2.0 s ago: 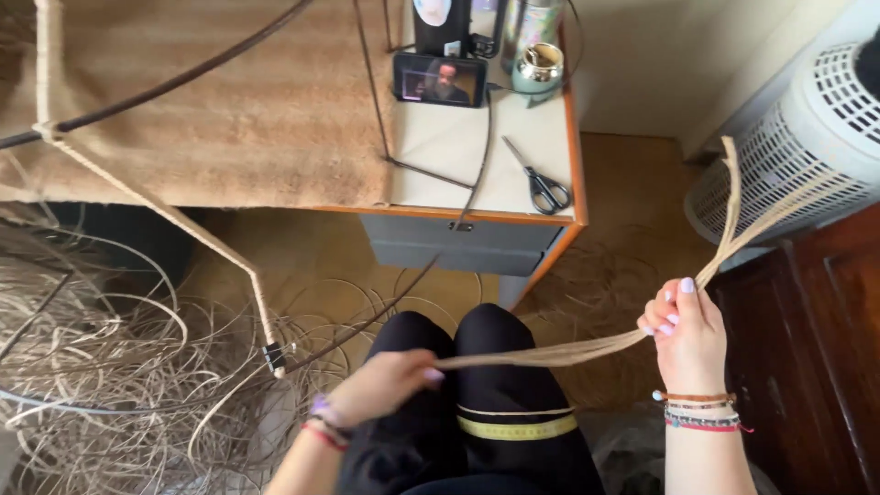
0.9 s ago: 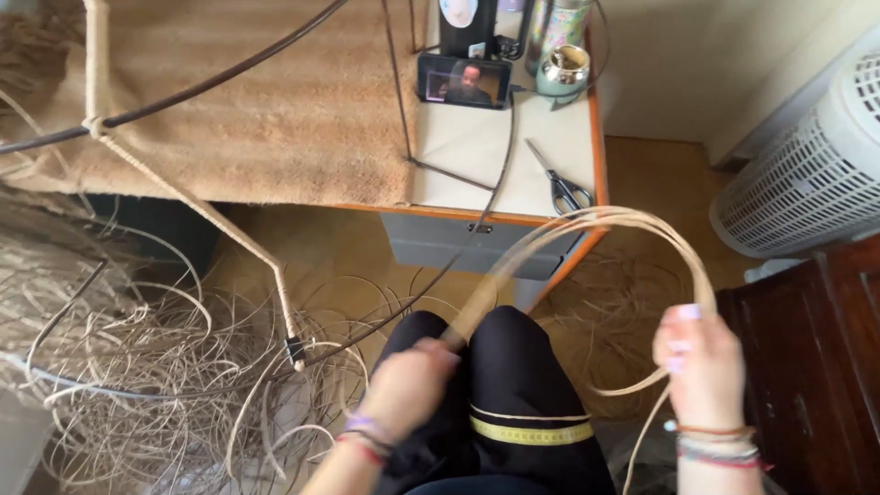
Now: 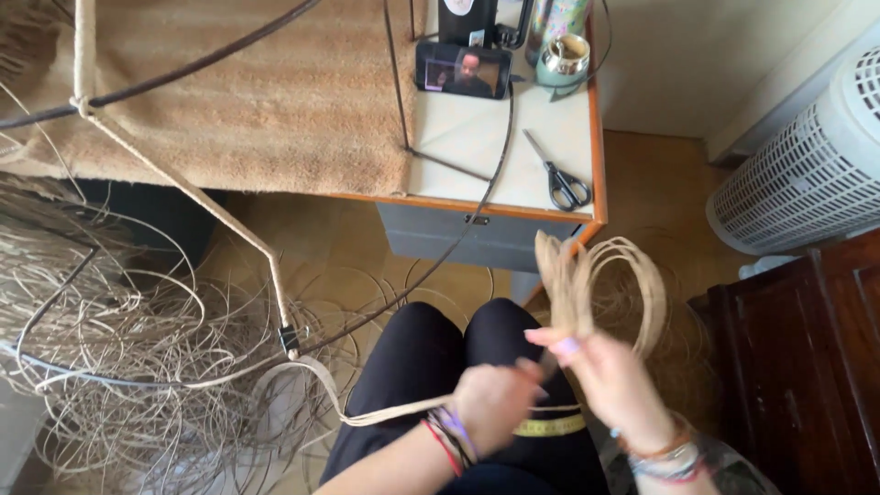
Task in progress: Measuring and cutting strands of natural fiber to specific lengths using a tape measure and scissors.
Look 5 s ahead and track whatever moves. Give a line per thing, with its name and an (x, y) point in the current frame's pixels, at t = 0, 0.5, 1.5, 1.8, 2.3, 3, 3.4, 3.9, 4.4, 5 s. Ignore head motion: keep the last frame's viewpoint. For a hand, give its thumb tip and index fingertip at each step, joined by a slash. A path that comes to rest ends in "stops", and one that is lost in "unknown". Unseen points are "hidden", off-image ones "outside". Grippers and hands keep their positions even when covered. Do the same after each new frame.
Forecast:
bundle of tan fiber strands: (584, 302) (697, 348) (613, 352) (629, 384) (612, 323) (679, 326) (599, 360) (609, 317) (663, 347) (590, 375)
left hand: (530, 398)/(526, 365) (399, 324)/(390, 325) (548, 382)/(530, 374) (530, 413)/(521, 403) (502, 390)/(488, 391) (432, 352)/(412, 356) (545, 415)/(527, 402) (487, 375)/(478, 349) (411, 342)/(402, 336) (519, 403)/(510, 398)
right hand: (563, 340)/(531, 336) (725, 357)/(690, 358) (563, 362)/(534, 348) (562, 388)/(584, 400) (596, 329)/(582, 344) (673, 351)/(663, 342) (552, 391)/(566, 401) (587, 349)/(573, 364) (681, 393)/(673, 369) (582, 424)/(590, 402)

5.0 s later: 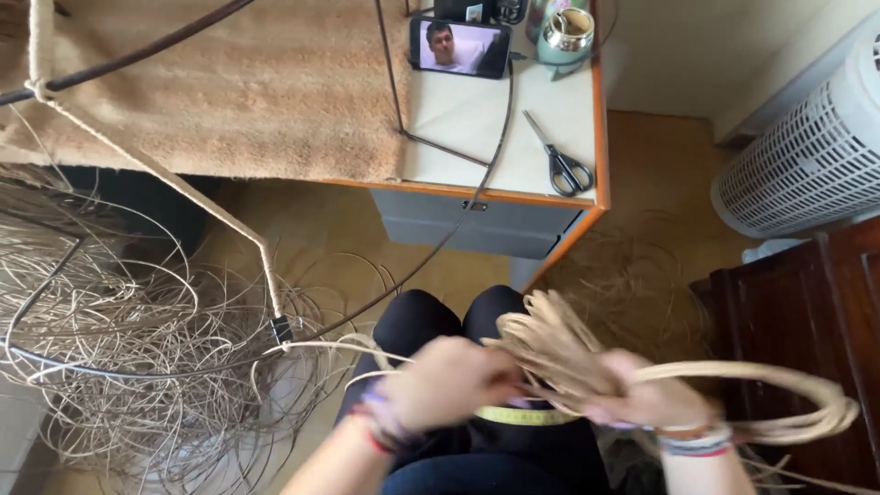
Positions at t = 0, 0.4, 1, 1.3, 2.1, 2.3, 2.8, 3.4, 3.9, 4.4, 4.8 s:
bundle of tan fiber strands: (591, 364) (630, 323) (631, 331) (609, 304) (696, 299) (679, 304) (747, 271) (633, 286) stops
yellow tape measure: (523, 415) (523, 415) (523, 415) (523, 415) (523, 415) (523, 415) (523, 415) (523, 415) (523, 415) (525, 374) (530, 384)
single tan fiber strand: (528, 399) (528, 399) (528, 399) (528, 399) (528, 399) (528, 399) (528, 399) (528, 399) (528, 399) (526, 362) (530, 364)
left hand: (520, 395)/(511, 390) (417, 309)/(397, 324) (378, 287)/(376, 282) (507, 351)/(486, 319) (471, 259)/(451, 262) (581, 345)/(580, 343) (668, 291)/(643, 219) (625, 300)/(639, 261) (506, 379)/(488, 370) (502, 368)/(493, 370) (510, 361)/(500, 365)
right hand: (583, 414)/(592, 391) (629, 347)/(643, 363) (639, 381)/(657, 334) (579, 350)/(571, 342) (695, 330)/(699, 338) (647, 335)/(655, 336) (749, 230)/(750, 243) (692, 312)/(701, 287) (543, 403)/(540, 374) (553, 369)/(550, 381) (549, 359)/(535, 372)

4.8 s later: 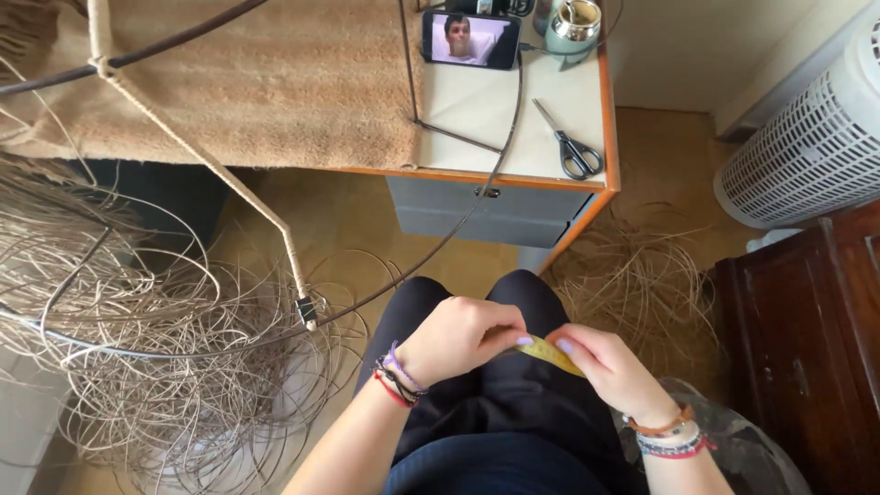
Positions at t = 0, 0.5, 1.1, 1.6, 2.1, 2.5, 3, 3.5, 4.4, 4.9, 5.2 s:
yellow tape measure: (547, 353) (543, 356) (532, 335) (521, 352) (495, 362) (492, 341) (475, 328) (431, 320) (510, 324) (526, 329) (544, 344)
single tan fiber strand: (545, 341) (531, 296) (601, 271) (533, 317) (482, 359) (494, 330) (480, 328) (435, 322) (518, 323) (532, 331) (547, 335)
left hand: (525, 337)/(515, 342) (520, 354)/(500, 368) (453, 327)/(443, 332) (465, 352)/(459, 348) (505, 367)/(496, 362) (462, 335)/(469, 331) (441, 305)/(445, 316) (241, 277)/(249, 269) (450, 308)/(447, 312) (479, 320)/(522, 272) (540, 327)/(538, 327)
right hand: (562, 338)/(547, 352) (564, 326)/(556, 338) (634, 309)/(619, 323) (586, 338)/(585, 369) (532, 362)/(536, 390) (548, 352)/(545, 375) (532, 354)/(512, 346) (614, 359)/(595, 363) (577, 332)/(561, 336) (576, 338)/(568, 348) (560, 342)/(547, 351)

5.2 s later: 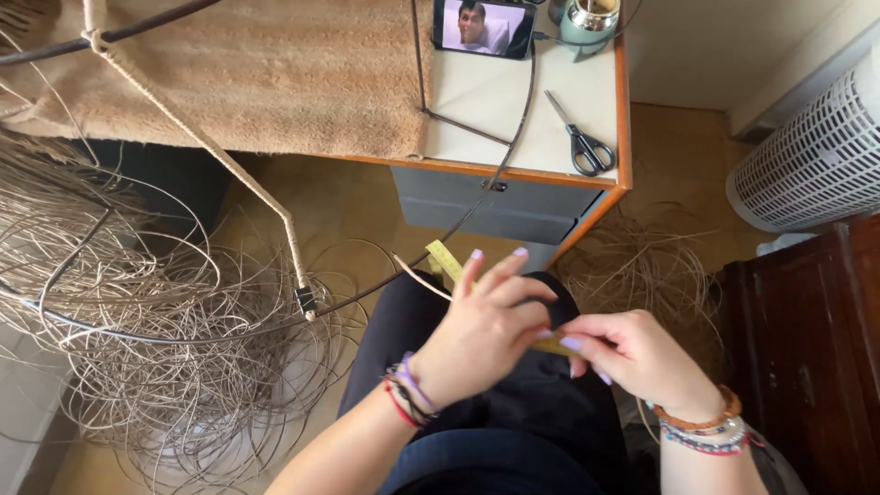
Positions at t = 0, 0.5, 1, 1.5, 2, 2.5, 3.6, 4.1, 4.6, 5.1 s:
yellow tape measure: (550, 344) (522, 302) (565, 340) (546, 336) (538, 338) (522, 321) (495, 274) (442, 249) stops
single tan fiber strand: (553, 334) (515, 320) (565, 331) (546, 325) (538, 328) (508, 315) (495, 281) (467, 269) (432, 312) (433, 331)
left hand: (546, 326)/(544, 325) (426, 286)/(438, 249) (536, 324)/(530, 325) (481, 308)/(475, 318) (483, 315)/(478, 322) (525, 347)/(520, 355) (439, 249)/(455, 235) (504, 328)/(530, 318) (544, 314)/(529, 322) (543, 312)/(561, 309)
right hand: (566, 342)/(552, 350) (621, 344)/(607, 352) (620, 347)/(598, 349) (633, 358)/(614, 360) (606, 356)/(586, 352) (607, 356)/(589, 362) (586, 323)/(569, 326) (565, 305)/(550, 304) (557, 323)/(546, 317) (546, 324)/(518, 332)

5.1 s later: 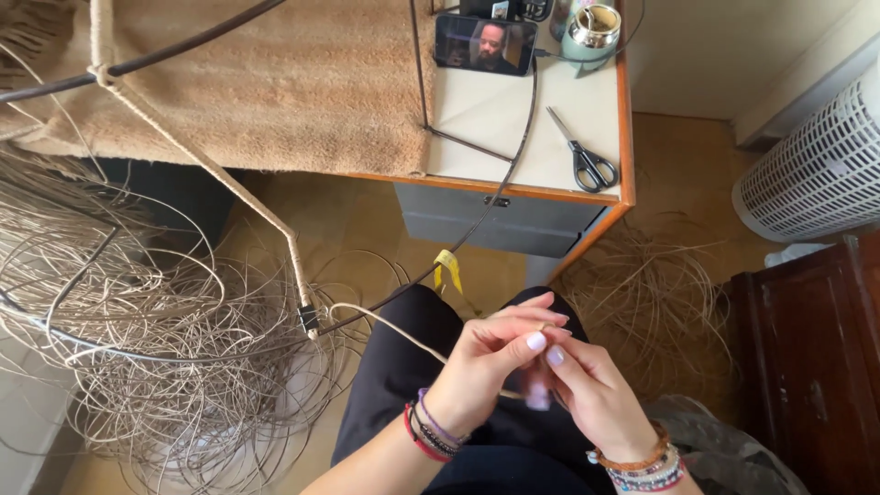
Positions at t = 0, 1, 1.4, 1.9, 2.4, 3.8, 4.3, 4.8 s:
single tan fiber strand: (433, 353) (482, 326) (416, 401) (505, 335) (494, 325) (430, 375) (438, 370) (532, 351)
left hand: (543, 337)/(561, 333) (307, 279)/(307, 274) (572, 410)/(563, 329) (432, 351)/(421, 304) (396, 333)/(389, 338) (526, 342)/(543, 319) (537, 340)/(560, 333) (537, 345)/(553, 369)
right hand: (547, 346)/(520, 354) (649, 372)/(632, 391) (569, 378)/(561, 389) (596, 345)/(584, 349) (618, 339)/(606, 351) (543, 321)/(522, 313) (533, 320)/(507, 315) (564, 327)/(531, 300)

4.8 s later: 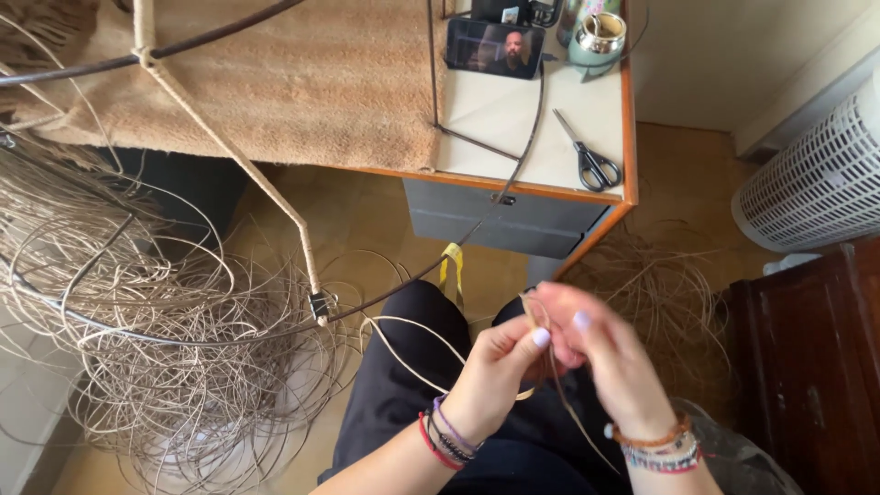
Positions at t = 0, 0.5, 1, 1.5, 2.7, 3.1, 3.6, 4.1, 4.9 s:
single tan fiber strand: (543, 337) (505, 325) (536, 346) (530, 349) (399, 398) (522, 317) (500, 309) (487, 340) (495, 308)
left hand: (548, 331)/(563, 354) (349, 253)/(369, 233) (479, 372)/(502, 352) (534, 387)/(523, 300) (542, 350)/(514, 352) (527, 325)/(539, 337) (458, 262)/(482, 286) (263, 270)/(289, 279) (341, 334)/(347, 334)
right hand: (575, 313)/(541, 289) (602, 350)/(594, 363) (592, 358)/(586, 361) (546, 358)/(559, 364) (530, 344)/(559, 356) (538, 308)/(518, 302) (525, 336)/(512, 345) (619, 362)/(638, 385) (633, 327)/(649, 347)

